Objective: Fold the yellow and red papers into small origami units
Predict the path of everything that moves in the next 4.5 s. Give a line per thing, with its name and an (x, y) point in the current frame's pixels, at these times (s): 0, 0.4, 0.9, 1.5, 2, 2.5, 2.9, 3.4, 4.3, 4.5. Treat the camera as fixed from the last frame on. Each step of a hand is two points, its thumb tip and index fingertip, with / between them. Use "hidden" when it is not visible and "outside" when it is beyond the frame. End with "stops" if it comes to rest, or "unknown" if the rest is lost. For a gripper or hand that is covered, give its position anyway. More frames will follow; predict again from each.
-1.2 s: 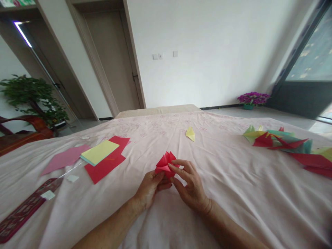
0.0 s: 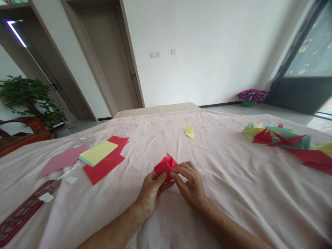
left hand: (167, 173)/(169, 170) (166, 170)/(168, 169) (159, 167)/(161, 167) (162, 170)/(166, 170) (163, 171)/(167, 172) (163, 171)/(164, 170) (163, 170)/(164, 167) (164, 171)/(165, 168) (168, 174)/(170, 172) (163, 171)/(168, 169)
right hand: (173, 174)/(171, 174) (172, 176)/(169, 165) (173, 176)/(170, 173) (170, 179)/(170, 178) (170, 179)/(171, 180) (172, 175)/(172, 175) (170, 173)/(171, 173) (170, 172)/(172, 174) (172, 172)/(174, 171) (173, 172)/(176, 174)

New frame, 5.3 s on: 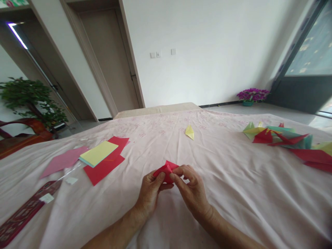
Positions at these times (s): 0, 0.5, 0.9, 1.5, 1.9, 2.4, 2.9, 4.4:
red folded origami paper: (167, 171) (168, 172) (169, 169) (169, 172) (167, 175) (169, 174) (168, 173) (162, 162)
left hand: (165, 172)/(169, 171) (164, 170)/(168, 170) (171, 176)/(169, 171) (160, 168)/(154, 155) (164, 174)/(164, 170) (164, 174)/(164, 173) (164, 174)/(162, 175) (159, 167)/(163, 166)
right hand: (172, 173)/(172, 179) (170, 175)/(176, 160) (173, 173)/(175, 161) (173, 180)/(173, 163) (175, 181)/(171, 163) (177, 179)/(173, 163) (177, 179)/(172, 164) (173, 176)/(171, 170)

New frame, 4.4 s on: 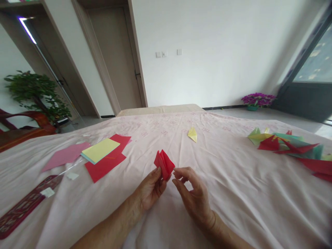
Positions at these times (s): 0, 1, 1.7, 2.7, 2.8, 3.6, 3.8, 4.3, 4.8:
red folded origami paper: (164, 164) (171, 171) (171, 169) (173, 169) (173, 169) (170, 166) (168, 164) (168, 166) (167, 167)
left hand: (161, 168)/(165, 167) (166, 174)/(169, 169) (165, 175)/(168, 169) (169, 177)/(173, 172) (169, 177)/(173, 172) (168, 175)/(169, 170) (168, 173)/(166, 168) (172, 175)/(172, 170) (170, 174)/(167, 165)
right hand: (176, 179)/(174, 172) (172, 185)/(177, 163) (176, 182)/(174, 180) (180, 172)/(175, 182) (181, 171)/(176, 182) (180, 173)/(176, 172) (178, 176)/(174, 171) (177, 177)/(175, 171) (178, 177)/(176, 173)

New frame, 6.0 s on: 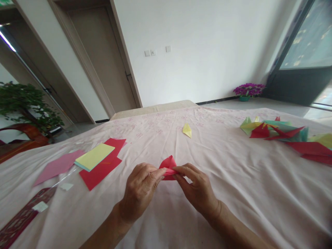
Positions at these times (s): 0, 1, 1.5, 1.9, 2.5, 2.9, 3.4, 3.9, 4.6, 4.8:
red folded origami paper: (168, 168) (159, 180) (160, 183) (162, 188) (163, 186) (164, 168) (161, 162) (164, 164) (170, 168) (169, 167)
left hand: (160, 178)/(169, 171) (163, 168)/(162, 163) (163, 168)/(159, 173) (164, 169)/(160, 172) (147, 168)/(164, 162) (171, 179)/(170, 174) (163, 168)/(164, 170) (166, 171)/(165, 176) (164, 176)/(167, 175) (161, 178)/(166, 176)
right hand: (177, 174)/(173, 172) (173, 182)/(167, 183) (173, 184)/(168, 179) (174, 186)/(170, 186) (179, 185)/(175, 187) (177, 176)/(175, 177) (179, 166)/(175, 165) (179, 169)/(175, 161) (176, 177)/(175, 177) (178, 175)/(177, 175)

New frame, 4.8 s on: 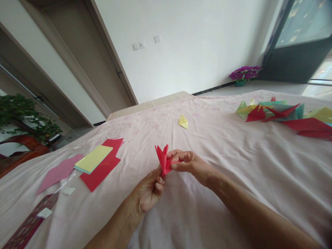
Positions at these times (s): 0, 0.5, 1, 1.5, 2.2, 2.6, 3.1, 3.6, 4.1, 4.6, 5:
red folded origami paper: (164, 160) (164, 157) (164, 157) (164, 157) (165, 158) (164, 159) (163, 159) (162, 159) (155, 162) (156, 163) (153, 173)
left hand: (159, 171)/(163, 169) (157, 168)/(162, 168) (157, 169)/(163, 170) (159, 169)/(163, 169) (163, 171)/(165, 173) (166, 172)/(167, 170) (167, 171)/(167, 170) (169, 172)/(167, 169) (170, 170)/(168, 169) (162, 171)/(164, 163) (148, 162)/(162, 161)
right hand: (171, 167)/(171, 167) (174, 162)/(172, 162) (175, 160)/(177, 165) (173, 162)/(173, 167) (173, 165)/(173, 169) (172, 168)/(173, 170) (171, 165)/(170, 167) (167, 165)/(172, 161) (167, 170)/(165, 164) (172, 167)/(166, 167) (169, 170)/(163, 172)

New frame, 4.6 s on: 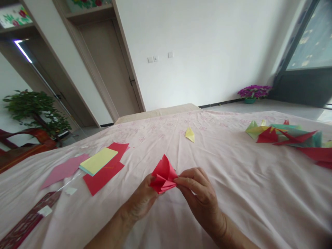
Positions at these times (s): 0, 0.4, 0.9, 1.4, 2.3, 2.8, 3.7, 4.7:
red folded origami paper: (163, 176) (159, 187) (159, 190) (160, 183) (164, 181) (163, 180) (164, 180) (163, 184)
left hand: (169, 185)/(171, 177) (158, 175)/(170, 174) (166, 174)/(166, 178) (165, 171)/(170, 174) (162, 170)/(171, 170) (169, 179)/(167, 174) (162, 176)/(161, 175) (170, 180)/(168, 176)
right hand: (179, 183)/(174, 182) (176, 185)/(170, 187) (173, 188)/(169, 189) (172, 187)/(170, 187) (175, 179)/(176, 184) (175, 180)/(177, 185) (175, 184)/(176, 188) (175, 184)/(176, 190)

